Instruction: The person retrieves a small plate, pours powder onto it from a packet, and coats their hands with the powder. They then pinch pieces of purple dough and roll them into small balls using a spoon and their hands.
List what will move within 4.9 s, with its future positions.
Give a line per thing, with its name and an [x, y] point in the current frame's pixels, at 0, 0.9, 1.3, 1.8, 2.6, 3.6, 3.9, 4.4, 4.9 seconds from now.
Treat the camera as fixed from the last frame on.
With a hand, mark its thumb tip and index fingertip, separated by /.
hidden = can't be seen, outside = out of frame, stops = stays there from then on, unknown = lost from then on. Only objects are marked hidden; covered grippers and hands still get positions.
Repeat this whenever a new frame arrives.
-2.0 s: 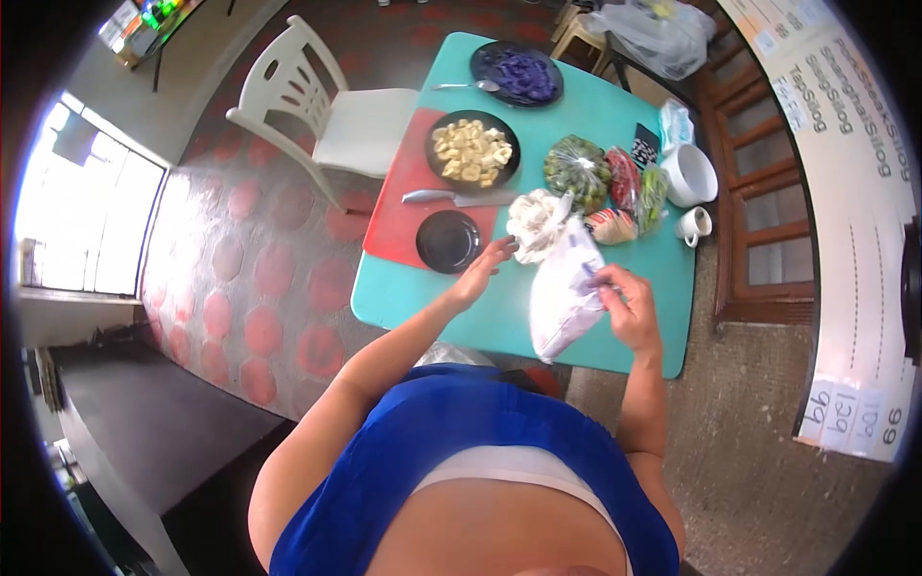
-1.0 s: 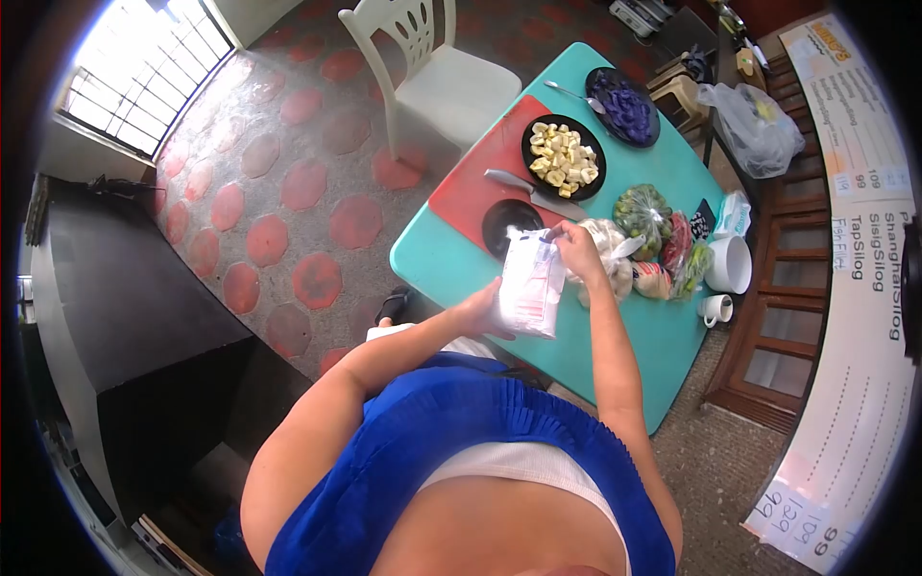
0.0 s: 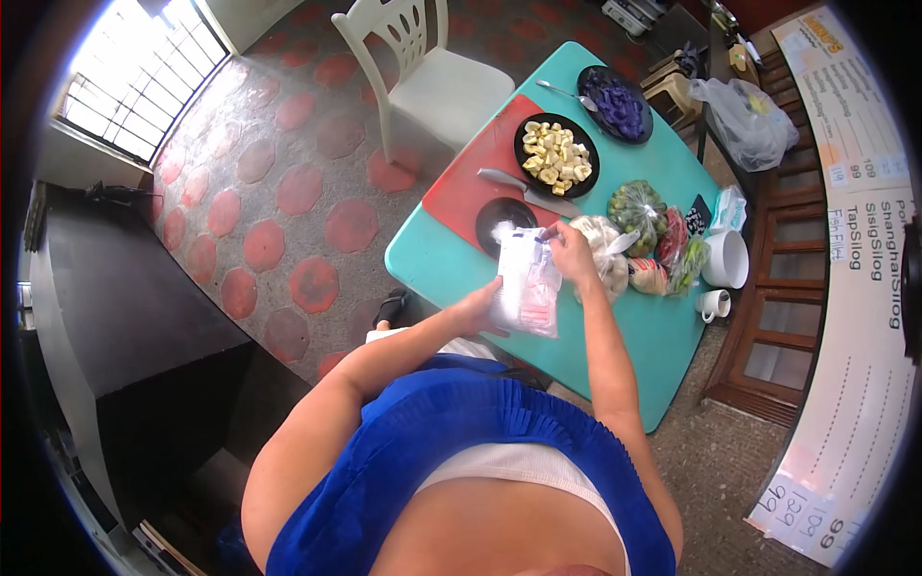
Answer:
white plastic powder packet: [527, 282] [530, 289] [531, 288] [541, 292] [635, 314] [638, 303] stops
small black plate: [506, 229] [506, 229] [506, 229] [506, 229] [506, 229] [507, 227] [488, 199] [442, 48] outside
left hand: [501, 271]/[519, 286] [513, 275]/[520, 275] [514, 276]/[521, 272] [521, 281]/[520, 252] [588, 314]/[600, 287] [224, 285]/[230, 279] [210, 198]/[216, 192] [241, 112]/[248, 110] [227, 78]/[228, 82]
right hand: [555, 237]/[545, 233] [556, 244]/[546, 240] [557, 245]/[548, 239] [590, 301]/[584, 292] [670, 308]/[671, 304] [513, 238]/[527, 240] [493, 209]/[502, 213] [450, 48]/[460, 45] outside

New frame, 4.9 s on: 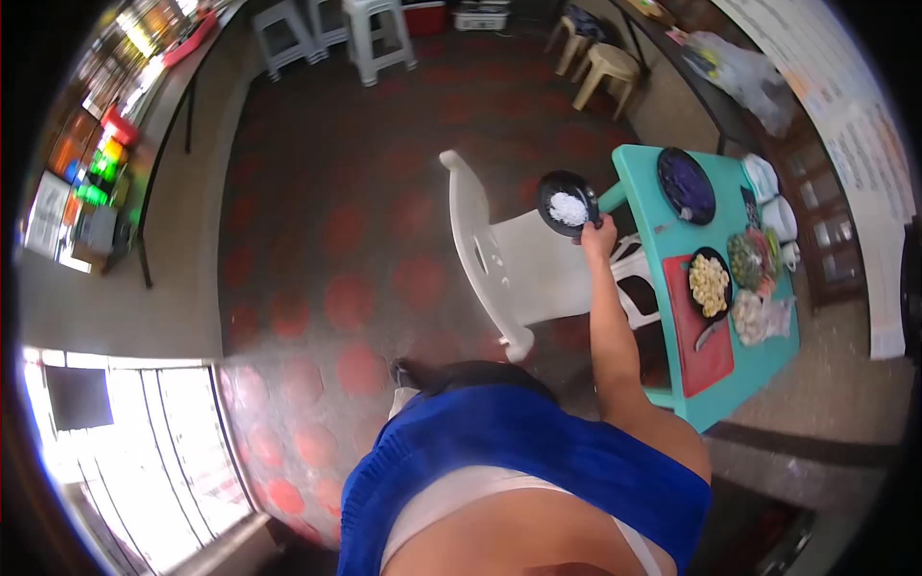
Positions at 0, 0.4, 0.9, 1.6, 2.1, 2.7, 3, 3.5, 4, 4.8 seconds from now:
small black plate: [568, 203] [573, 186] [594, 165] [621, 160] [651, 189] [703, 202] [722, 207] [724, 207] [728, 200] [728, 200]
left hand: [359, 463]/[361, 463] [256, 279]/[260, 276] [316, 175]/[319, 178] [454, 41]/[456, 43] [559, 74]/[567, 77] [666, 119]/[671, 123] [696, 130]/[700, 136] [728, 143]/[722, 156] [738, 156]/[732, 176] [736, 176]/[730, 194]
right hand: [588, 219]/[592, 209] [585, 201]/[594, 199] [597, 172]/[608, 178] [612, 153]/[622, 167] [648, 180]/[655, 192] [707, 191]/[712, 205] [728, 203]/[731, 211] [733, 202]/[739, 214] [731, 181]/[739, 195] [727, 138]/[734, 155]

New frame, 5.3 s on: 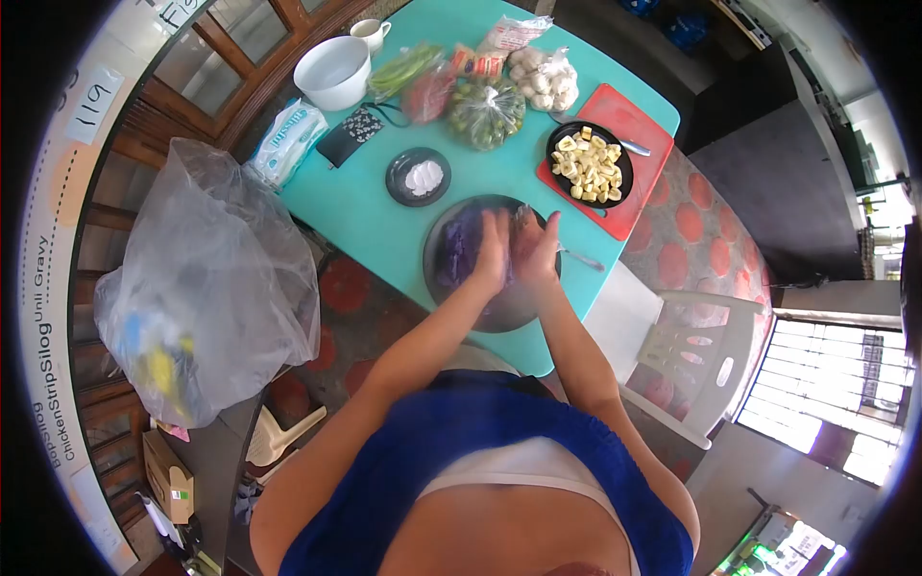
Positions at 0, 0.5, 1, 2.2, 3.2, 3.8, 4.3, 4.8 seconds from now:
small piece of purple dough: hidden hidden hidden [525, 266] [505, 256] hidden hidden hidden
left hand: [486, 210]/[518, 206] [467, 168]/[443, 144] [449, 150]/[426, 125] [426, 184]/[480, 183] [492, 206]/[545, 208] [453, 214]/[495, 201] [471, 207]/[520, 205] [491, 214]/[541, 215]
right hand: [549, 209]/[516, 200] [564, 223]/[527, 219] unknown

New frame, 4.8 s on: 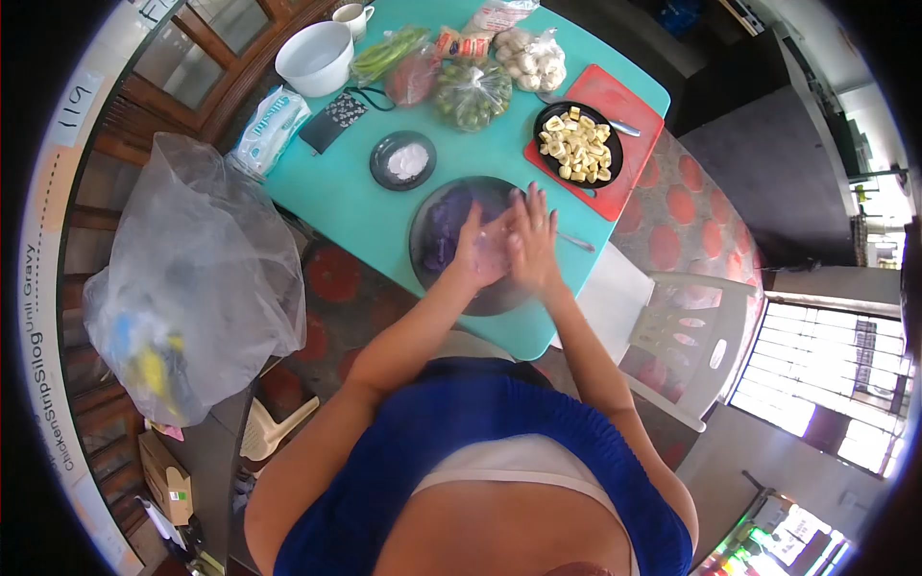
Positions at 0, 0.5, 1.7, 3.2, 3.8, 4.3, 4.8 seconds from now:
left hand: [477, 195]/[529, 195] [506, 225]/[542, 238] [363, 176]/[371, 170] [506, 244]/[511, 227] [451, 137]/[424, 114] [416, 144]/[410, 135] [422, 162]/[398, 136]
right hand: [506, 228]/[519, 186] [567, 226]/[578, 198] [463, 204]/[468, 171] [579, 186]/[527, 167] [624, 266]/[583, 237] unknown

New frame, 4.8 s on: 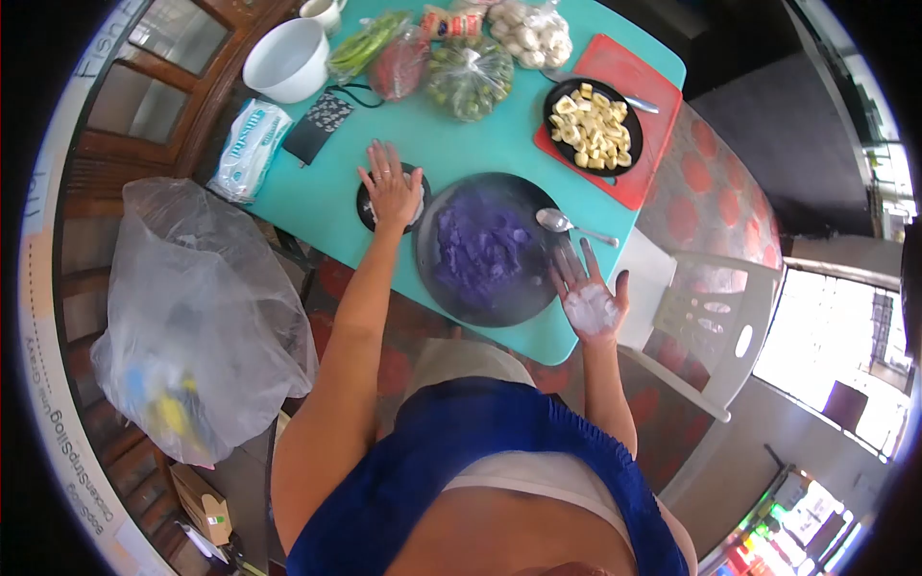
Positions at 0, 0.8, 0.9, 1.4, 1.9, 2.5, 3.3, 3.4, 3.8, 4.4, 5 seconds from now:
small piece of purple dough: hidden hidden hidden [571, 260] [564, 254] hidden hidden hidden hidden [541, 247] [536, 281]
left hand: [420, 165]/[389, 139] [554, 255]/[557, 244] [560, 267]/[565, 255] [569, 266]/[573, 252] [559, 268]/[574, 241] [494, 217]/[510, 202] [500, 222]/[543, 222] [504, 225]/[555, 225] [506, 231]/[550, 220] [532, 216]/[553, 226] [385, 249]/[399, 236]
right hand: [632, 266]/[584, 235] [657, 273]/[611, 240] [661, 276]/[617, 243] [636, 255]/[596, 229] [604, 221]/[546, 196] [565, 242]/[522, 201] [477, 265]/[480, 228] [497, 254]/[500, 208] [524, 246]/[533, 194] [661, 262]/[660, 225] [538, 275]/[536, 250]

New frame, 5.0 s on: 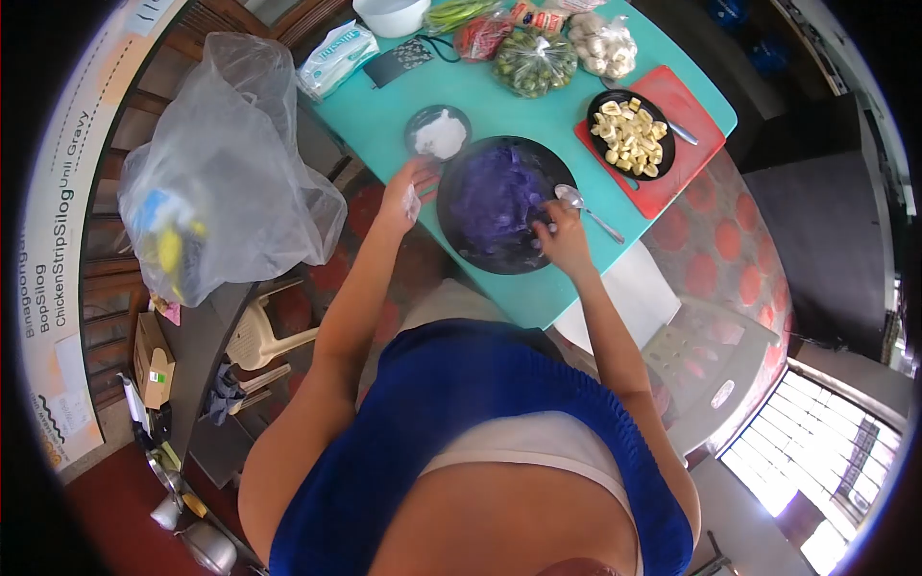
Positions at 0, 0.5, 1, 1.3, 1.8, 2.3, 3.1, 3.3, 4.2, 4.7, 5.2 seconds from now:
small piece of purple dough: hidden hidden [491, 186] [483, 185] [469, 182] [405, 174] [430, 149] [438, 141] hidden hidden hidden
left hand: [416, 151]/[432, 152] [423, 148]/[437, 150] [394, 119]/[420, 121] [419, 121]/[449, 130] [452, 145]/[484, 161] [393, 140]/[430, 141] [393, 109]/[443, 101] [421, 105]/[476, 103] [503, 139]/[554, 156] [509, 149]/[563, 177] [498, 150]/[551, 172]
right hand: [537, 222]/[542, 200] [476, 244]/[484, 228] [484, 190]/[494, 186] [479, 239]/[501, 233] [474, 196]/[470, 180] [442, 120]/[448, 100] [397, 155]/[409, 126] [436, 175]/[444, 141] [470, 229]/[493, 176] [499, 209]/[527, 166] [502, 237]/[527, 197]

